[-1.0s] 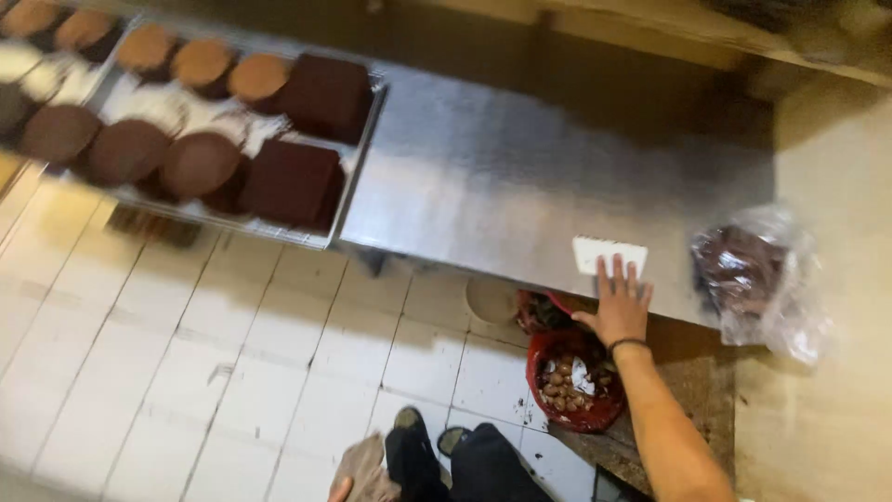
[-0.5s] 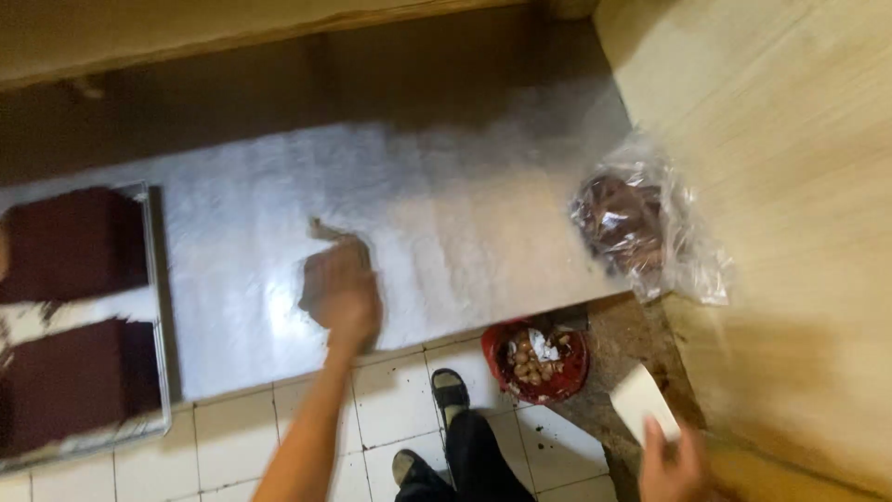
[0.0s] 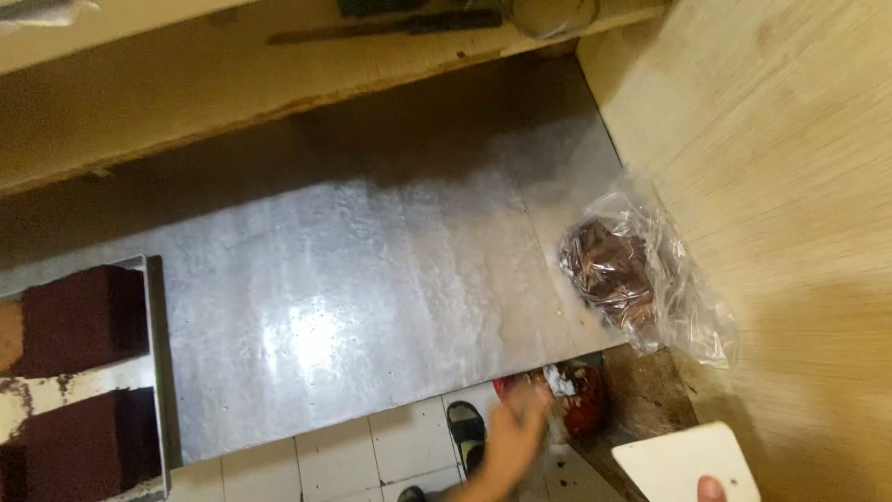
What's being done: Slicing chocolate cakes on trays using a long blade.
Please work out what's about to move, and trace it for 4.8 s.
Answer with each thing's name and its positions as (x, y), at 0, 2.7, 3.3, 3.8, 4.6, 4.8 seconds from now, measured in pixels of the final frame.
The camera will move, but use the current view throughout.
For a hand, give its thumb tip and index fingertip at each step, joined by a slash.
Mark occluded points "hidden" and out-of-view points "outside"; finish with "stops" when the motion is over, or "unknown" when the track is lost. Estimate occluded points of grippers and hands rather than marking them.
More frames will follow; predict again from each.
white plastic scraper: (683, 467) hidden hidden hidden (346, 465) (362, 452)
grey wiping cloth: (538, 414) hidden hidden outside outside outside
utensil drawer: hidden hidden hidden hidden (260, 478) (281, 464)
left hand: (544, 394)/(533, 387) (503, 239)/(478, 211) unknown

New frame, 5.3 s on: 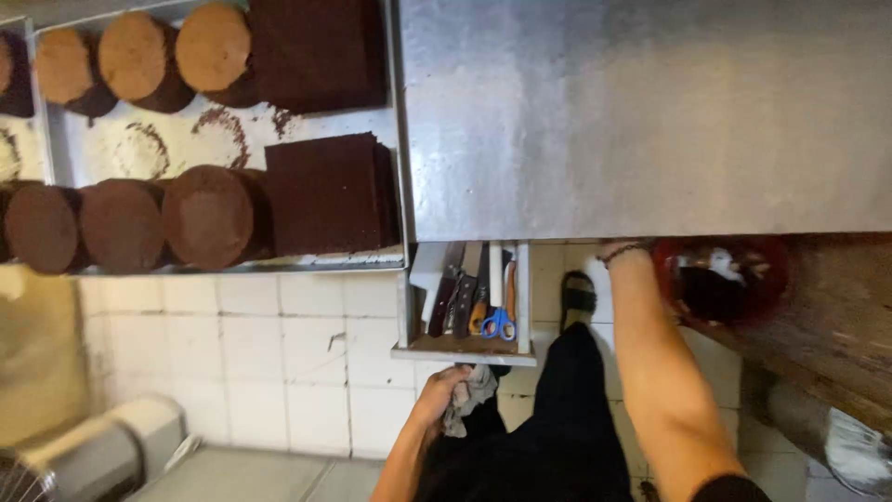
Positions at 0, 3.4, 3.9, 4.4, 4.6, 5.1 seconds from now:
grey wiping cloth: (471, 396) (859, 76) (859, 76) (859, 76) (859, 76) hidden
steel ruler: hidden hidden outside (450, 412) (322, 479) outside
long cake knife: hidden hidden hidden (791, 392) (702, 265) (573, 244)

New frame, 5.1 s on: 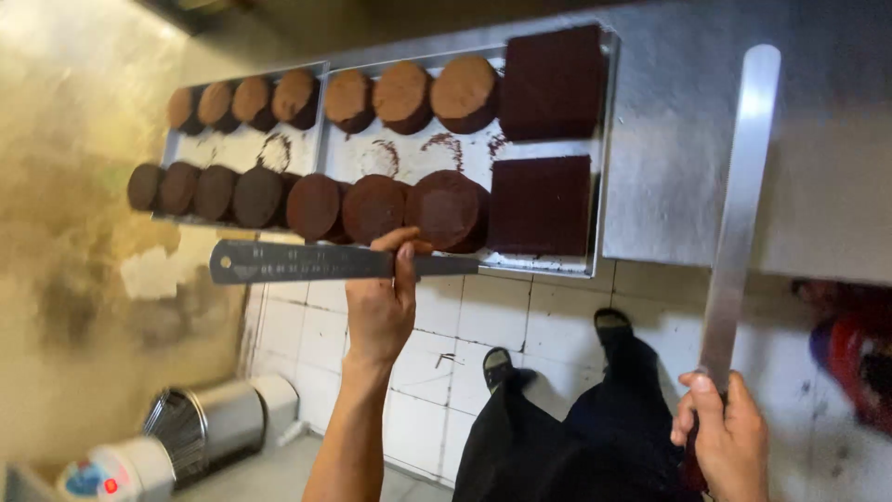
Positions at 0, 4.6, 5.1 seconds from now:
steel ruler: (341, 261) (716, 254) (745, 238)
left hand: (411, 246)/(416, 232) (743, 230)/(736, 170) (506, 255)/(504, 232)

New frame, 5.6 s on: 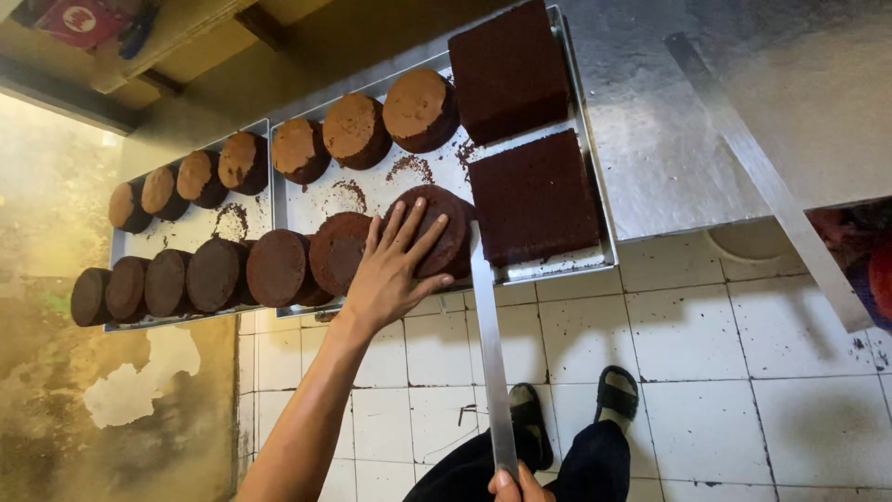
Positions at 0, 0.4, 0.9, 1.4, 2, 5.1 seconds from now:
long cake knife: (493, 363) (488, 336) (482, 345) (473, 343) (468, 349) hidden
round chocolate cake top layer: (429, 230) (429, 230) (429, 230) (429, 230) (429, 230) (281, 148)
left hand: (454, 284)/(444, 219) (453, 287)/(443, 222) (451, 287)/(443, 224) (449, 285)/(443, 227) (394, 278)/(402, 234) (250, 143)/(233, 118)
right hand: (507, 468)/(500, 469) (490, 421)/(483, 442) (486, 430)/(479, 450) (476, 406)/(473, 430) (472, 414)/(472, 434) unknown

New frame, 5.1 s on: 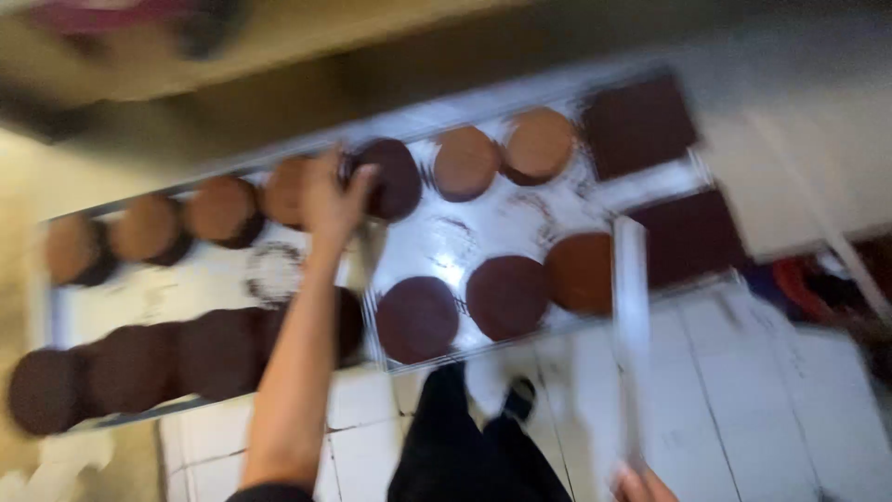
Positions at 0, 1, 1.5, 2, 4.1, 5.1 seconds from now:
long cake knife: hidden (553, 309) (534, 383) (508, 350) hidden (462, 402)
left hand: (378, 177)/(349, 146) (533, 358)/(539, 294) (533, 351)/(537, 290) (484, 348)/(487, 291) (415, 247)/(410, 205) (434, 387)/(439, 326)

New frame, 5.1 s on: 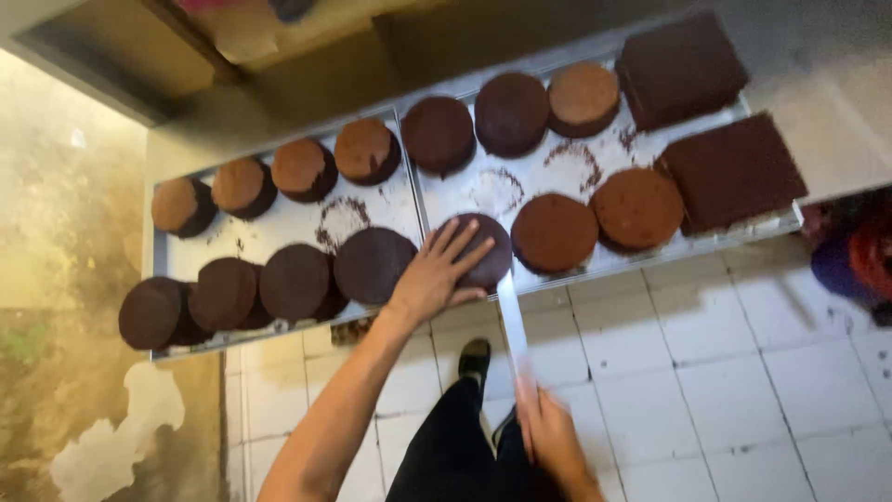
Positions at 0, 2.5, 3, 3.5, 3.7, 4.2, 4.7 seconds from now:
long cake knife: (513, 323) hidden hidden (626, 271) (502, 289) (424, 291) (416, 291)
round chocolate cake top layer: (474, 251) (585, 94) (586, 83) stops
left hand: (487, 299)/(493, 240) (597, 68)/(600, 54) (606, 117)/(597, 44) (533, 346)/(526, 326) (431, 367)/(425, 336) (370, 322)/(369, 262) (373, 317)/(382, 256)

